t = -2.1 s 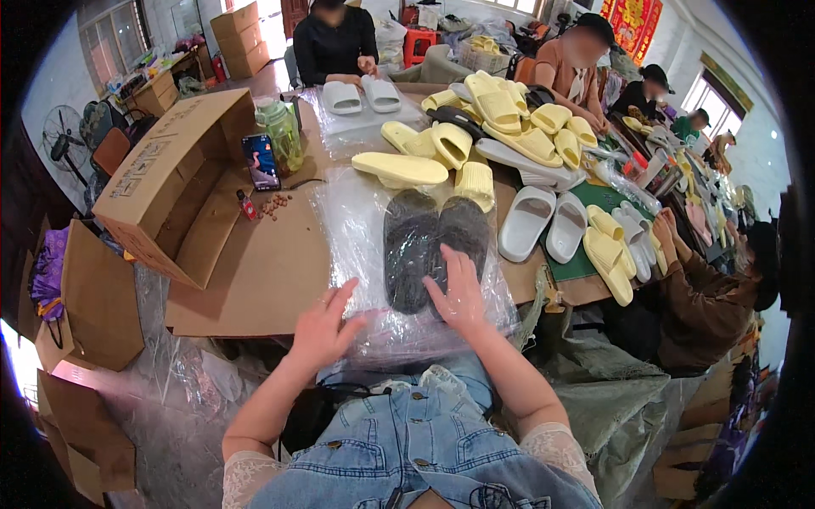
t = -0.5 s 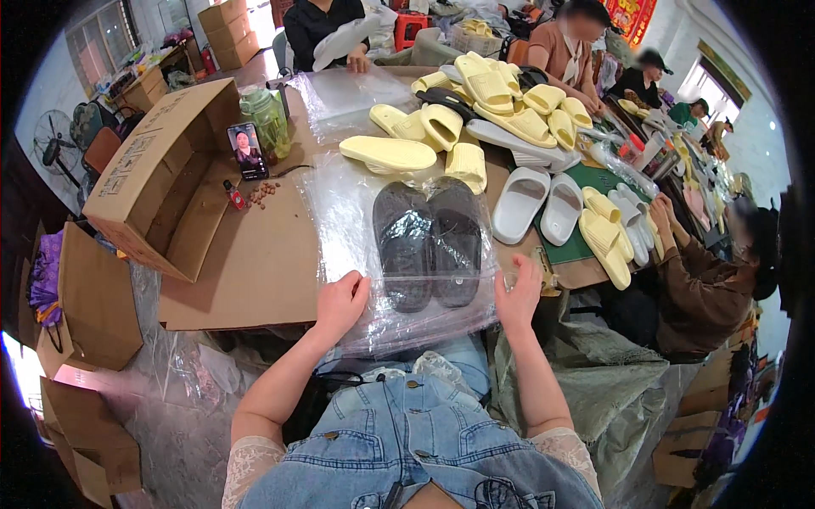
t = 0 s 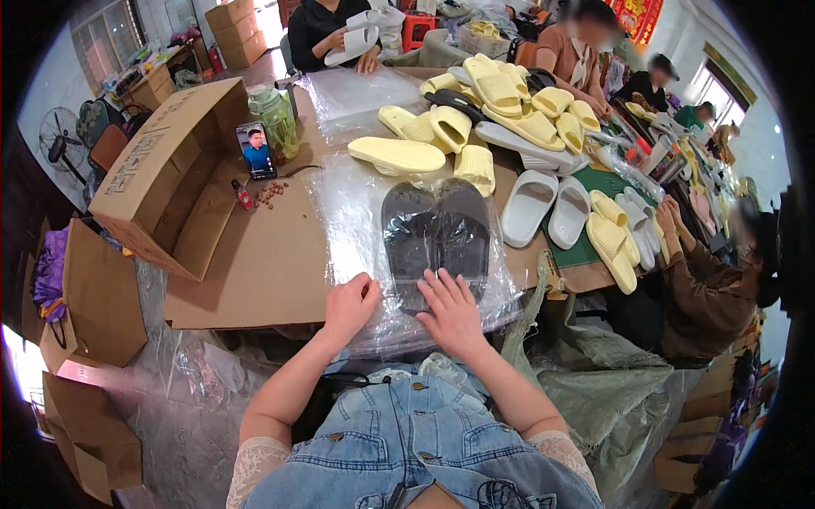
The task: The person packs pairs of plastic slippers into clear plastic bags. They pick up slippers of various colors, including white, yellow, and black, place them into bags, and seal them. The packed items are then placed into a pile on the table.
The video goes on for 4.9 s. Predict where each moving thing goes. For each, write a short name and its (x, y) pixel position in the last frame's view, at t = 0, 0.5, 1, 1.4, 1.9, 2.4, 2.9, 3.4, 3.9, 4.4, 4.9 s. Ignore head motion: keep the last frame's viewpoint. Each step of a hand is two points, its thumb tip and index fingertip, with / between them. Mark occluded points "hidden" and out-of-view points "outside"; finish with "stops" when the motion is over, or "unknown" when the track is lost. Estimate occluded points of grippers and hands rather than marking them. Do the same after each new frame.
left hand: (375, 282)/(368, 290) (418, 301)/(422, 267) (417, 297)/(412, 261) unknown
right hand: (417, 317)/(419, 283) (420, 315)/(423, 281) (466, 304)/(483, 268) (463, 284)/(480, 262) (433, 258)/(454, 244) (435, 259)/(455, 245) (436, 260)/(455, 246) (436, 260)/(455, 247) (436, 258)/(455, 245) (436, 260)/(457, 245) (426, 251)/(459, 238)

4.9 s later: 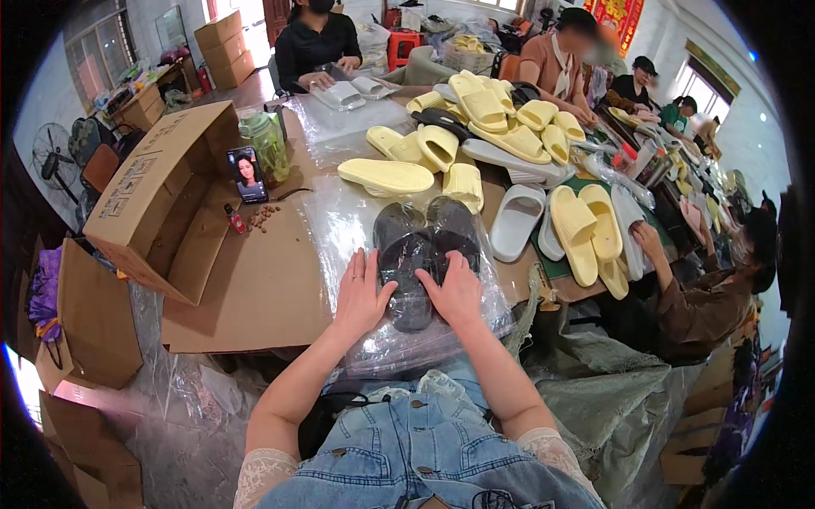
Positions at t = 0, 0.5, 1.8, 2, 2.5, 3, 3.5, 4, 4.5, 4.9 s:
black slippers in clear plastic bag: (425, 255) (427, 256) (557, 373) (557, 373) (557, 373) hidden hidden hidden hidden hidden
light gray slipper: (628, 229) (628, 229) (628, 229) (634, 231) (648, 160) (549, 169) (422, 233) (372, 257) (388, 261) (392, 263)
light gray slipper: hidden hidden hidden hidden (629, 189) (483, 213) (443, 257) (443, 257) (448, 240) (444, 262)
left hand: (394, 282)/(371, 249) (392, 283)/(369, 250) (386, 289)/(368, 255) (386, 288)/(369, 255) (389, 289)/(371, 257) (392, 286)/(373, 255) (390, 284)/(374, 254) (351, 265)/(345, 250) (385, 281)/(357, 251) (389, 282)/(361, 252)
right hand: (419, 271)/(451, 256) (426, 246)/(438, 252) (606, 305)/(617, 299) (613, 270)/(629, 264) (647, 214)/(656, 209) (596, 241)/(612, 232) (470, 301)/(475, 271) (389, 325)/(391, 299) (425, 241)/(446, 235) (428, 268)/(439, 269)

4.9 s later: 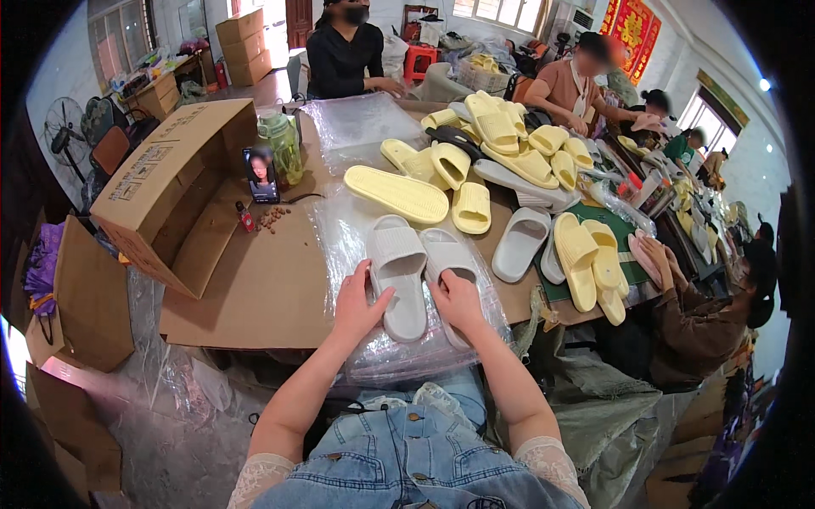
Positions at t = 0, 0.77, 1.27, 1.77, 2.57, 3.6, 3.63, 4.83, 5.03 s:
light gray slipper: (399, 275) (422, 284) (422, 283) (439, 322) (490, 340) (482, 341) (484, 341) (424, 355) (409, 298)
light gray slipper: (452, 277) (469, 284) (468, 277) (485, 301) (524, 312) (533, 307) (533, 306) (461, 309) (457, 288)
left hand: (392, 293)/(367, 261) (399, 301)/(385, 272) (402, 304)/(390, 275) (400, 312)/(392, 285) (397, 298)/(389, 282) (402, 300)/(398, 297) (404, 307)/(398, 299) (435, 316)/(435, 310) (437, 334)/(440, 328)
right hand: (431, 283)/(442, 285) (436, 279)/(453, 289) (433, 271)/(453, 278) (458, 313)/(472, 322) (504, 332)/(501, 330) (501, 344)/(504, 331) (502, 343)/(505, 330) (435, 324)/(450, 329) (426, 294)/(441, 303)

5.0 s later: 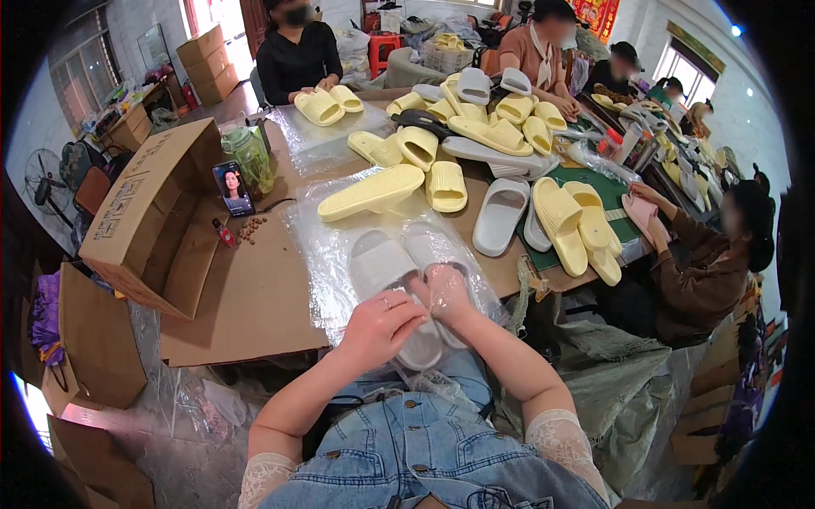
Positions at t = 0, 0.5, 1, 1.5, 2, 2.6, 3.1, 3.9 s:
light gray slipper: (391, 286) (383, 271) (373, 251) (377, 265) (377, 265) (377, 265) (376, 266) (385, 271)
light gray slipper: (438, 270) (430, 260) (422, 249) (425, 260) (425, 260) (425, 260) (424, 251) (434, 257)
left hand: (420, 319)/(422, 313) (404, 366)/(404, 361) (393, 350)/(393, 342) (341, 364)/(363, 337) (349, 355)/(353, 348) (339, 315)/(338, 329) (344, 315)/(341, 328) (360, 274)/(347, 255)
right hand: (409, 280)/(427, 287) (397, 263)/(412, 267) (393, 259)/(406, 242) (510, 327)/(507, 307) (494, 311)/(491, 310) (461, 274)/(467, 266) (386, 256)/(414, 257) (406, 265)/(415, 273)

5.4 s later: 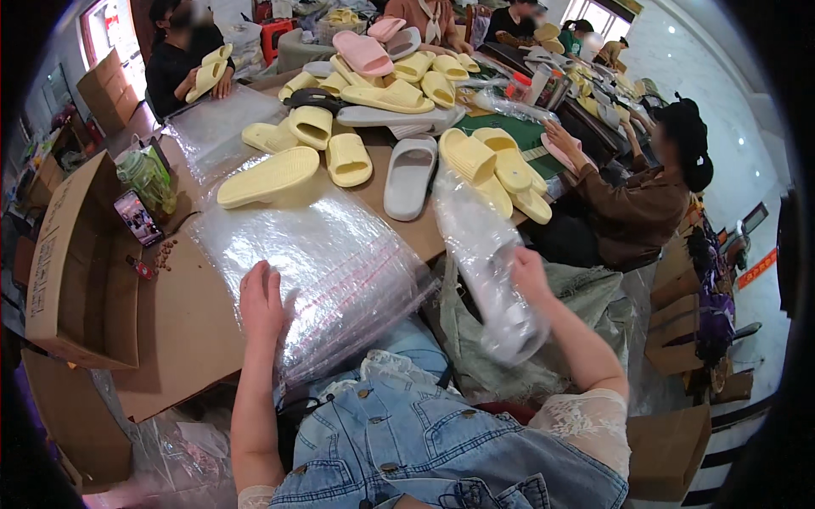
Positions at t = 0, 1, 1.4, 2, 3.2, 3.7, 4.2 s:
yellow slipper: (475, 171) (475, 171) (472, 171) (488, 130) (330, 284) (305, 330) (306, 297)
yellow slipper: (508, 162) (508, 162) (502, 152) (476, 158) (270, 268) (302, 259) (312, 248)
left hand: (273, 276)/(264, 264) (284, 282)/(309, 277) (425, 434)/(532, 433) (411, 423)/(515, 441) (117, 287)/(104, 267) (247, 303)/(245, 283) (262, 299)/(250, 276)
right hand: (504, 257)/(503, 269) (416, 272)/(416, 268) (490, 170)/(501, 149) (504, 130)/(503, 119) (349, 262)/(338, 250) (319, 293)/(308, 283) (318, 265)/(309, 257)

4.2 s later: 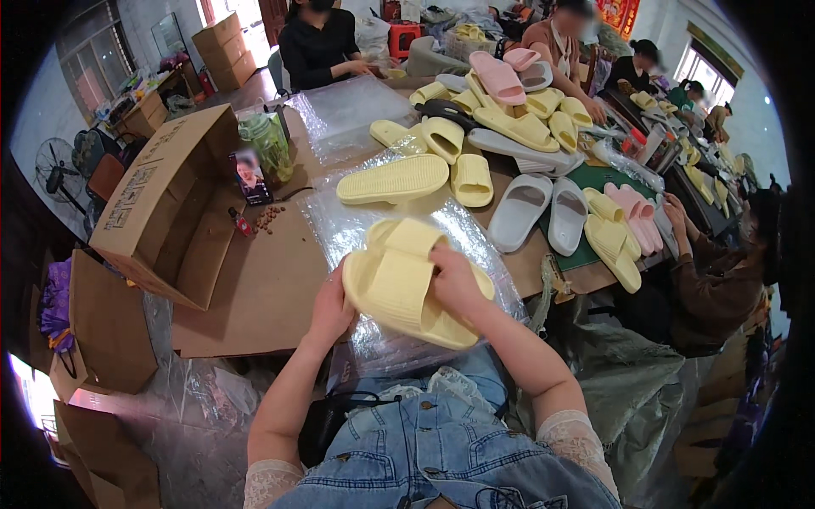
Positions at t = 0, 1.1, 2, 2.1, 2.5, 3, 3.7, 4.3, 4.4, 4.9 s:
yellow slipper: (405, 298) (524, 293) (459, 345) (451, 336) (385, 273) (401, 247) stops
yellow slipper: (427, 255) hidden (492, 298) (485, 287) (432, 254) (450, 238) (449, 247) stops
clear plastic bag: (401, 235) (401, 235) (405, 252) (404, 253) (412, 268) (418, 265) (422, 268) (420, 269) (420, 269) (417, 256)
left hand: (360, 287)/(355, 261) (421, 299)/(409, 259) (410, 286)/(409, 281) (416, 288)/(415, 282) (421, 324)/(423, 317) (404, 337)/(405, 325) (382, 358)/(387, 332) (373, 356)/(375, 343) (375, 351)/(371, 343) (364, 309)/(356, 321)
right hand: (426, 272)/(420, 262) (531, 281)/(526, 267) (479, 325)/(489, 323) (466, 315)/(480, 312) (404, 254)/(419, 261) (417, 227)/(432, 233) (522, 325)/(512, 309) (514, 306)/(507, 304) (514, 303)/(507, 302) (496, 276)/(500, 275)

